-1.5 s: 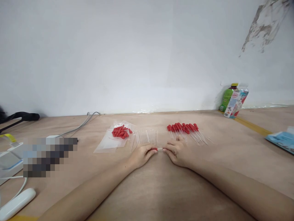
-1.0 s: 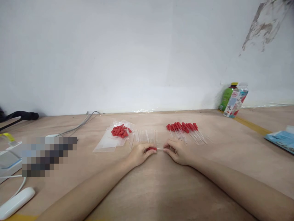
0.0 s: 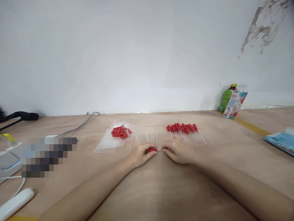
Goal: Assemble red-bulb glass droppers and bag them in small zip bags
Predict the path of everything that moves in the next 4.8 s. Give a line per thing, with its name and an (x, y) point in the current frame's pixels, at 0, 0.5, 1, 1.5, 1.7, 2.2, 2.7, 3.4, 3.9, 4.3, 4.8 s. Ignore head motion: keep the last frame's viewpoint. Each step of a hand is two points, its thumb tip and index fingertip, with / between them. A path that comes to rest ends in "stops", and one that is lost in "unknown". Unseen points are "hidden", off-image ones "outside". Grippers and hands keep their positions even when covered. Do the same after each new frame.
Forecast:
red rubber bulb: (153, 149) (176, 127) hidden hidden hidden hidden hidden hidden hidden hidden hidden
clear glass dropper tube: (160, 150) (180, 132) hidden hidden hidden hidden hidden hidden hidden hidden hidden
red rubber bulb: hidden hidden hidden hidden hidden hidden (143, 130) (151, 145) (151, 148) (152, 148) (154, 149)
clear glass dropper tube: (156, 137) (156, 137) (156, 137) (156, 137) (158, 138) (167, 140) (164, 140) (160, 146) (159, 147) stops
left hand: (156, 152)/(157, 148) (156, 157)/(161, 151) (156, 156)/(161, 150) (155, 156)/(160, 152) (149, 144)/(150, 143) (130, 128)/(125, 130) (143, 132)/(142, 132) (153, 147)/(154, 146) (154, 149)/(155, 149) (155, 150)/(156, 147) (156, 151)/(158, 149)
right hand: (164, 149)/(163, 152) (177, 129)/(180, 136) (171, 130)/(176, 136) (157, 134)/(161, 137) (160, 135)/(163, 138) (173, 143)/(174, 146) (169, 143)/(169, 143) (165, 147)/(161, 147) (165, 147)/(160, 147) stops

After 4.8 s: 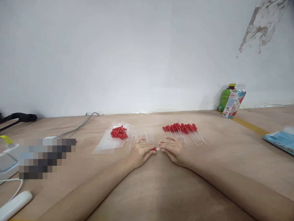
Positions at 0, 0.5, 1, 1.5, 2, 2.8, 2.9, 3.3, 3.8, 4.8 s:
red rubber bulb: (154, 149) (154, 150) (175, 127) hidden hidden hidden hidden hidden hidden hidden
clear glass dropper tube: (159, 149) (158, 150) (178, 132) hidden hidden hidden hidden hidden hidden hidden
clear glass dropper tube: hidden hidden hidden (159, 136) (161, 138) (165, 142) (165, 142) (161, 145) (159, 148) (159, 147)
left hand: (156, 152)/(157, 149) (156, 152)/(158, 149) (153, 150)/(157, 146) (153, 150)/(157, 147) (136, 136)/(134, 134) (150, 146)/(149, 146) (153, 151)/(153, 146) (153, 147)/(155, 146) (154, 148)/(157, 148) (154, 150)/(156, 148)
right hand: (164, 150)/(158, 149) (161, 150)/(157, 150) (175, 130)/(180, 137) (167, 130)/(171, 136) (163, 137)/(165, 139) (170, 144)/(168, 143) (170, 144)/(166, 142) (168, 147)/(163, 145) (165, 150)/(160, 149) (165, 147)/(163, 148)

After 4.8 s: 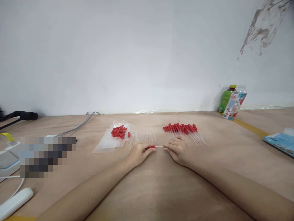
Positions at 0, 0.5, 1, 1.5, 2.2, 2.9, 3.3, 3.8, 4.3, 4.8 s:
red rubber bulb: (152, 147) (152, 150) (154, 149) (175, 125) hidden hidden hidden hidden hidden hidden
clear glass dropper tube: (160, 147) (159, 150) (161, 150) (178, 130) hidden hidden hidden hidden hidden hidden
red rubber bulb: (129, 134) (129, 134) (129, 134) (129, 134) (129, 134) (129, 130) (153, 151) (154, 147) (154, 148) (155, 151)
clear glass dropper tube: hidden hidden hidden hidden hidden hidden (173, 137) (163, 146) (162, 149) (162, 151)
left hand: (155, 149)/(156, 148) (156, 153)/(158, 151) (154, 151)/(157, 146) (153, 149)/(155, 142) (150, 146)/(153, 140) (130, 132)/(128, 133) (152, 152)/(152, 150) (155, 148)/(157, 148) (155, 149)/(157, 150) (157, 152)/(158, 153)
right hand: (166, 147)/(164, 148) (164, 150)/(164, 154) (165, 151)/(166, 153) (177, 130)/(181, 137) (159, 134)/(163, 137) (161, 132)/(163, 136) (173, 140)/(169, 136) (169, 149)/(167, 150) (167, 151)/(165, 152) (167, 151)/(164, 152)

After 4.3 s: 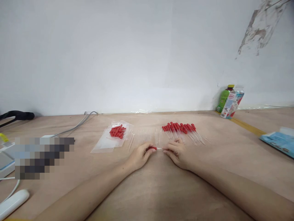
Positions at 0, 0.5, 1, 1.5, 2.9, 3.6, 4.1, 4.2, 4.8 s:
red rubber bulb: hidden hidden hidden hidden hidden hidden (122, 125) (133, 127) (152, 148)
clear glass dropper tube: hidden hidden hidden hidden hidden (170, 141) (169, 141) (168, 141) (161, 146)
left hand: (154, 149)/(156, 150) (156, 152)/(157, 152) (156, 154)/(158, 153) (155, 152)/(156, 147) (152, 152)/(154, 152) (121, 129)/(117, 130) (122, 127)/(121, 125) (131, 129)/(132, 126) (153, 147)/(153, 148)
right hand: (166, 151)/(163, 152) (166, 150)/(163, 152) (164, 151)/(164, 156) (163, 149)/(164, 153) (162, 133)/(164, 134) (175, 144)/(174, 143) (174, 145)/(171, 143) (174, 145)/(171, 143) (168, 148)/(165, 148)

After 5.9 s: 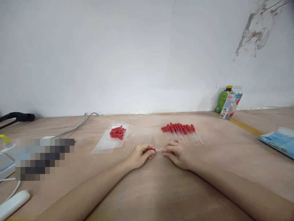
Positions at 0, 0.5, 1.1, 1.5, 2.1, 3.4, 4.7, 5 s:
left hand: (155, 151)/(156, 152) (155, 150)/(155, 148) (155, 152)/(157, 150) (156, 154)/(157, 155) (155, 154)/(157, 155) (152, 152)/(153, 152) (123, 127)/(120, 127) (135, 127)/(134, 127)
right hand: (165, 153)/(163, 154) (165, 154)/(167, 156) (165, 151)/(164, 153) (165, 152)/(161, 153) (159, 152)/(161, 157) (169, 135)/(172, 138) (165, 137)/(165, 138) (168, 140)/(163, 138)

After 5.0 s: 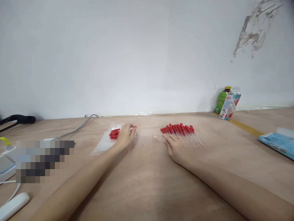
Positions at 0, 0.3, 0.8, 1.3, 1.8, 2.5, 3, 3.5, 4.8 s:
red rubber bulb: (134, 127) (147, 145) (147, 146) (150, 151) (149, 153) (158, 143) hidden hidden hidden
clear glass dropper tube: (160, 138) (158, 142) (156, 146) (157, 149) (156, 152) (166, 145) hidden hidden hidden
left hand: (134, 128)/(134, 128) (148, 147)/(148, 145) (150, 147)/(151, 147) (152, 152)/(154, 152) (153, 155)/(153, 155) (151, 153)/(152, 145) (152, 153)/(152, 153) (151, 153)/(152, 153) (122, 131)/(122, 130)
right hand: (167, 142)/(162, 139) (165, 144)/(162, 144) (161, 149)/(160, 151) (162, 149)/(160, 152) (160, 151)/(160, 156) (167, 145)/(169, 149) (166, 132)/(169, 136) (158, 133)/(162, 136) (165, 144)/(162, 144)

